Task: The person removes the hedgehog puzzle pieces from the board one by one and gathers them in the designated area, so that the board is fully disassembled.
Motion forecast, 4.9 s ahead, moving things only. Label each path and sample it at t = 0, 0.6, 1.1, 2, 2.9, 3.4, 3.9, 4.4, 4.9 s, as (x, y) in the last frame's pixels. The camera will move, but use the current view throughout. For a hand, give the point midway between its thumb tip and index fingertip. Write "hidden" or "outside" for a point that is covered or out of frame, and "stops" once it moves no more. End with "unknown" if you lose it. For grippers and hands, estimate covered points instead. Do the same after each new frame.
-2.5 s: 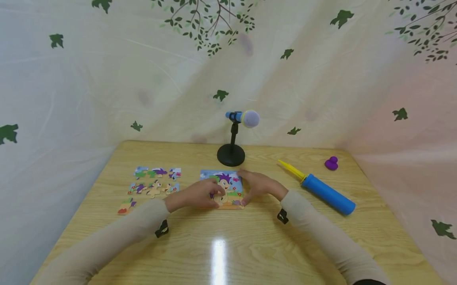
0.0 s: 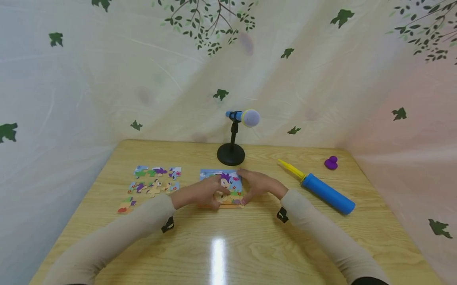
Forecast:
puzzle piece with beige hedgehog body: (224, 199) (224, 199) (224, 199) (225, 199) (175, 187) (153, 201) (148, 206) stops
left hand: (225, 200) (225, 201) (225, 201) (226, 201) (176, 190) (154, 202) (150, 207) (156, 205) (194, 197)

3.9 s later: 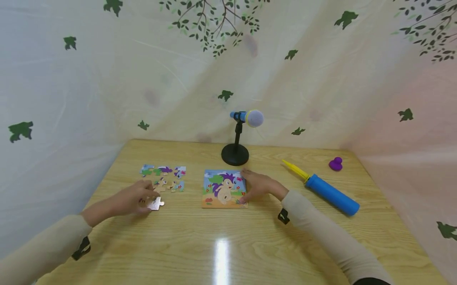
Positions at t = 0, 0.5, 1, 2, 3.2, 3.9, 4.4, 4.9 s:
orange and green corner puzzle piece: (239, 200) (239, 200) (239, 200) (239, 200) (240, 200) (239, 199) (239, 198) (221, 188)
left hand: (156, 204) (161, 203) (198, 196) (238, 198) (238, 198) (240, 197) (239, 194) (228, 188)

